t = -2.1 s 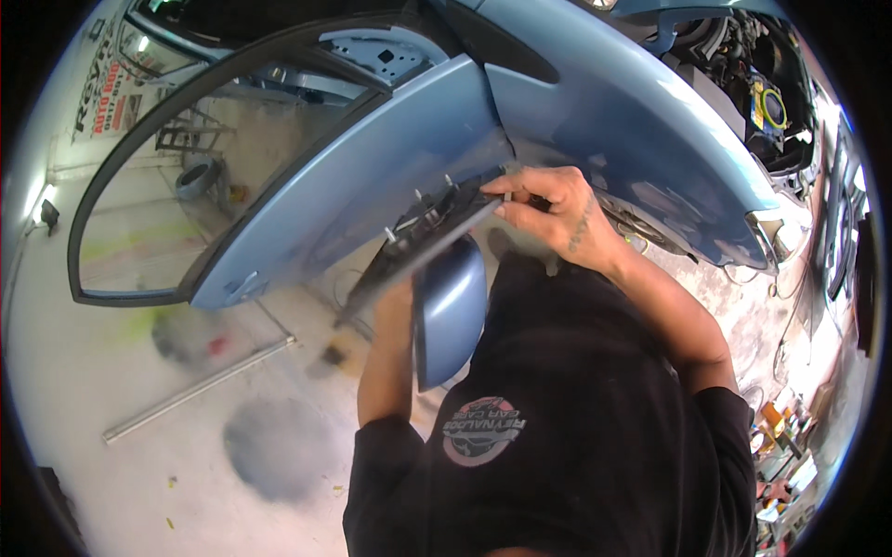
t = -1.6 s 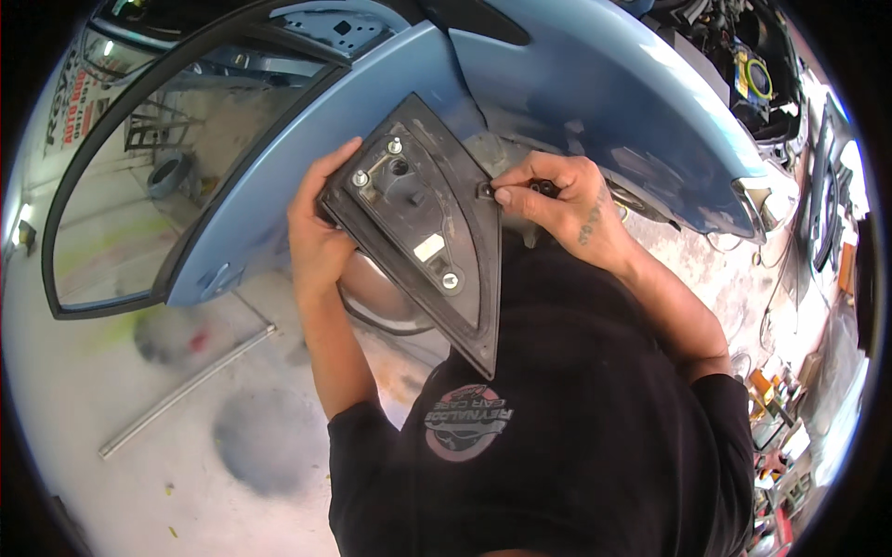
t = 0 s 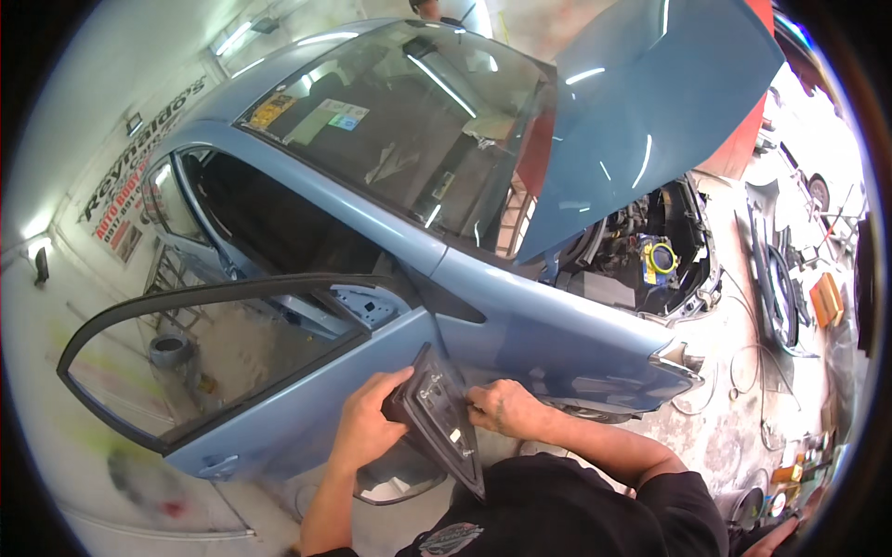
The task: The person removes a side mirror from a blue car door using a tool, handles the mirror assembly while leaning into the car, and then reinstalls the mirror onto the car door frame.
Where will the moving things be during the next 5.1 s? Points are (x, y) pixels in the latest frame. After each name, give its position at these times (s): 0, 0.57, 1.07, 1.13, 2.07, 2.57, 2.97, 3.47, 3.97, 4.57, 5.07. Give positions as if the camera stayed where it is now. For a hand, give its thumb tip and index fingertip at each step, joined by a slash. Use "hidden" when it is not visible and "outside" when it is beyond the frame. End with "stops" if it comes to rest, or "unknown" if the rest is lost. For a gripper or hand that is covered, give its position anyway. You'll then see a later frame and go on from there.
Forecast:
blue side mirror with black triangular base: (432, 421) (433, 421) (435, 429) (434, 429) (461, 410) (454, 408) (464, 397) (436, 389) (383, 362) (394, 376) (395, 361)
left hand: (406, 417)/(410, 370) (409, 418)/(410, 373) (409, 427)/(415, 380) (408, 428)/(415, 381) (430, 418)/(419, 367) (419, 405)/(390, 359) (388, 390)/(362, 339) (385, 380)/(362, 329) (354, 334)/(353, 298) (366, 345)/(360, 300) (369, 328)/(376, 290)
right hand: (471, 413)/(478, 403) (469, 411)/(479, 403) (472, 412)/(479, 403) (471, 413)/(479, 404) (504, 383)/(504, 377) (516, 373)/(519, 367) (543, 438)/(547, 425) (526, 433)/(532, 418) (303, 470)/(263, 457) (406, 340)/(414, 327) (390, 302)/(404, 295)

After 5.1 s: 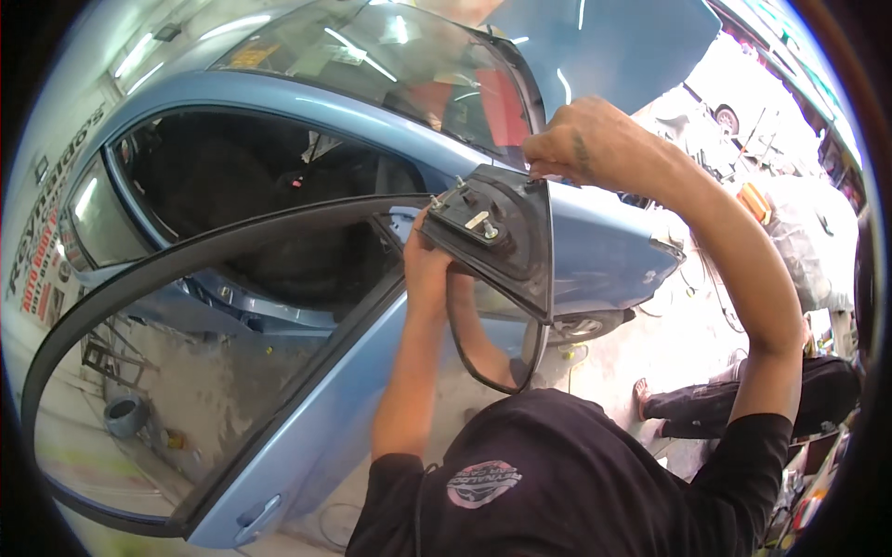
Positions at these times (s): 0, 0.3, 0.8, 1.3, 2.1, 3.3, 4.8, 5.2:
blue side mirror with black triangular base: (496, 265) (495, 267) (490, 267) (502, 263) (491, 278) (498, 327) (469, 426) outside
left hand: (464, 233)/(449, 200) (463, 238)/(454, 206) (461, 235)/(460, 209) (469, 237)/(464, 211) (451, 259)/(444, 228) (475, 303)/(448, 264) (435, 437)/(390, 430) outside
right hand: (536, 170)/(552, 160) (541, 177)/(546, 166) (542, 175)/(552, 166) (555, 171)/(545, 164) (464, 131)/(460, 122) (620, 215)/(615, 215) (605, 144)/(601, 138) (449, 302)/(435, 294)

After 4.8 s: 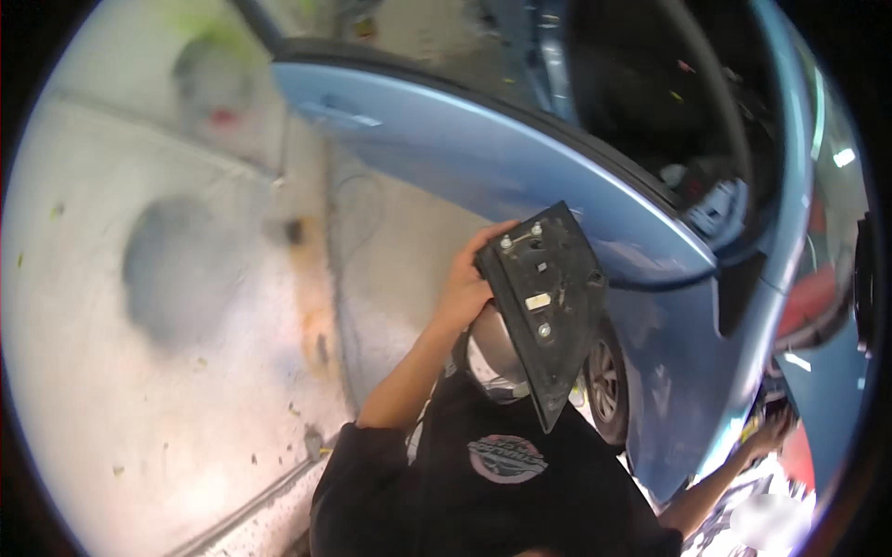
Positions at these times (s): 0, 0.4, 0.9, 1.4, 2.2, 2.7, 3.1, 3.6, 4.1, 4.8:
blue side mirror with black triangular base: (538, 309) (320, 257) (241, 192) (252, 82) (369, 8) outside outside outside outside (567, 18)
blue car front door: (509, 146) (509, 146) (509, 146) (446, 123) (445, 164) (405, 188) stops
left hand: (519, 274)/(513, 222) (277, 233)/(292, 212) (229, 167)/(240, 156) (253, 66)/(267, 62) outside outside outside outside outside (577, 18)/(607, 15)
right hand: (784, 414)/(788, 410) (673, 265)/(677, 247) (275, 69)/(278, 39) (267, 40)/(289, 3) (274, 43)/(314, 46) (202, 56)/(210, 67) outside (514, 5)/(526, 13) (550, 18)/(561, 32) (602, 71)/(622, 82)

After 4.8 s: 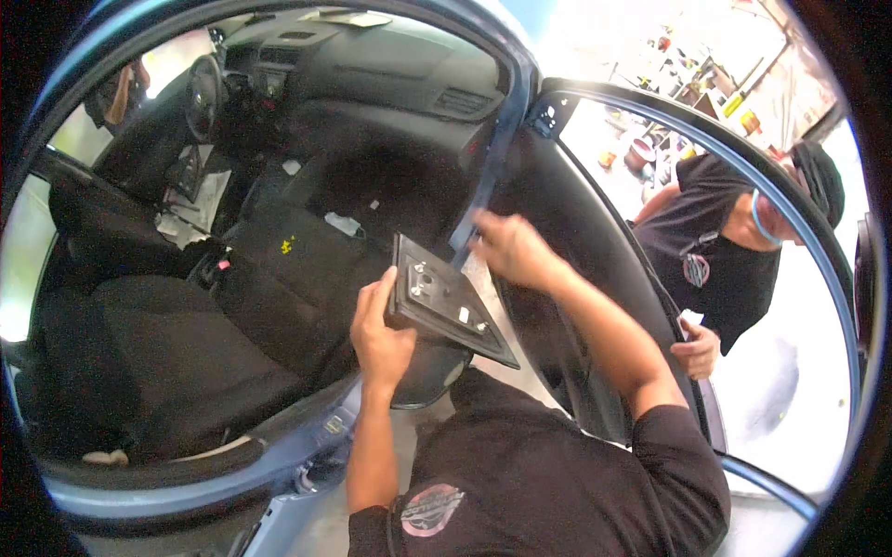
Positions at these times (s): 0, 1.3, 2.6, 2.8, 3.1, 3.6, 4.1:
blue side mirror with black triangular base: (443, 313) (366, 316) (283, 326) (281, 325) (282, 323) (276, 321) (259, 315)
left hand: (408, 317)/(395, 269) (330, 316)/(328, 304) (266, 319)/(275, 312) (265, 324)/(275, 318) (262, 327)/(273, 321) (259, 322)/(270, 316) (246, 310)/(258, 298)
right hand: (481, 237)/(482, 209) (415, 257)/(410, 256) (192, 209)/(186, 208) (191, 200)/(186, 198) (182, 201)/(182, 198) (171, 202)/(173, 202) (199, 219)/(199, 220)

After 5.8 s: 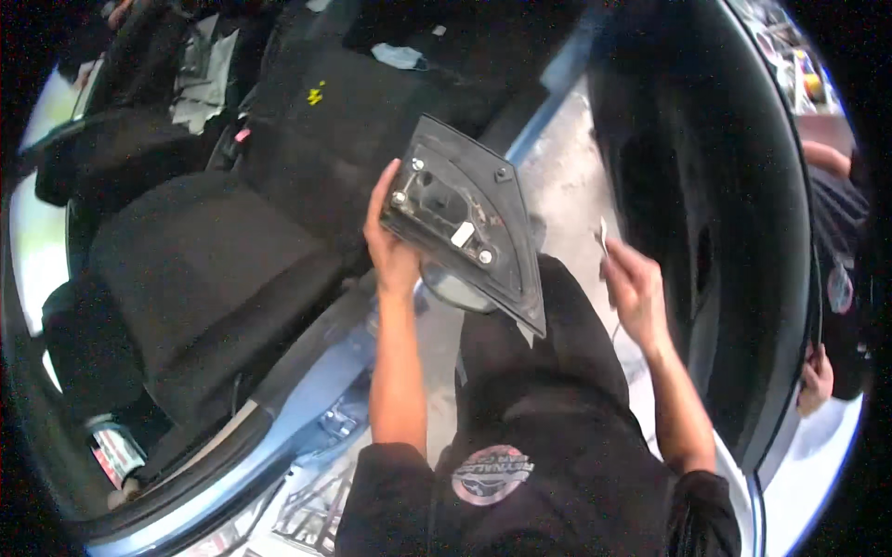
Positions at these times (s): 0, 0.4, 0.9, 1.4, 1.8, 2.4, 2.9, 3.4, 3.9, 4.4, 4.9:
blue side mirror with black triangular base: (464, 226) (535, 230) (567, 237) (565, 234) (581, 228) (582, 253) (607, 286) (601, 285) (589, 275) (591, 284) (596, 285)
small silver wrench: (605, 244) (689, 270) (712, 304) (707, 313) (712, 314) (685, 321) (681, 322) (660, 312) (630, 281) stops
left hand: (424, 198)/(398, 159) (483, 204)/(456, 131) (498, 204)/(492, 107) (509, 212)/(500, 101) (506, 204)/(508, 96) (514, 244)/(538, 149) (550, 273)/(593, 206) (544, 271)/(585, 208) (534, 271)/(573, 206) (542, 286)/(577, 224) (549, 292)/(579, 239)
right hand: (603, 266)/(596, 246) (666, 268)/(648, 222) (675, 297)/(667, 243) (669, 302)/(666, 245) (673, 288)/(662, 229) (650, 286)/(651, 239) (654, 290)/(660, 247) (640, 279)/(642, 239) (624, 274)/(629, 243) stops

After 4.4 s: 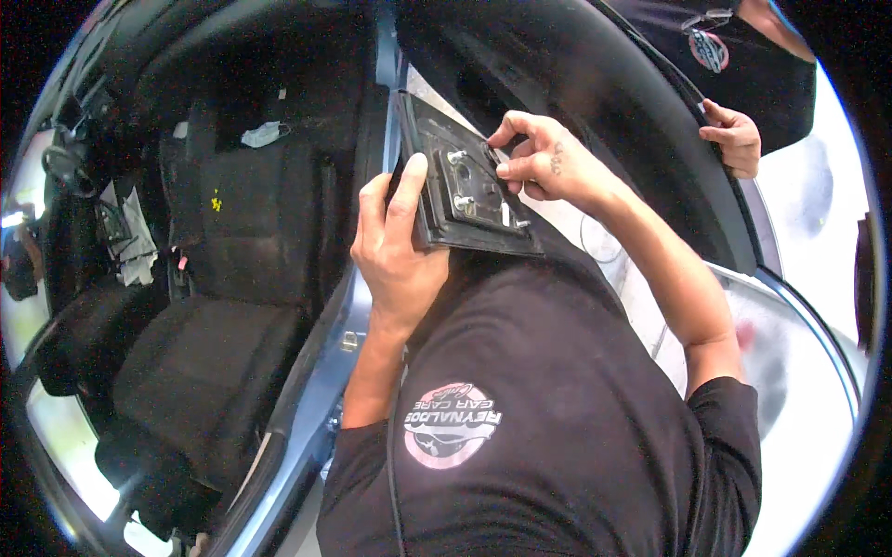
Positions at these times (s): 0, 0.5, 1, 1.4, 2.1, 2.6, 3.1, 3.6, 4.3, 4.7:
blue side mirror with black triangular base: (466, 188) (473, 187) (472, 184) (470, 188) (468, 191) (453, 188) (462, 183) (456, 180) (446, 185) (448, 184)
left hand: (440, 216)/(417, 155) (450, 217)/(428, 163) (450, 214)/(424, 159) (449, 216)/(421, 164) (442, 215)/(420, 162) (429, 215)/(401, 158) (432, 209)/(406, 154) (424, 202)/(398, 146) (409, 199)/(384, 143) (413, 200)/(388, 143)

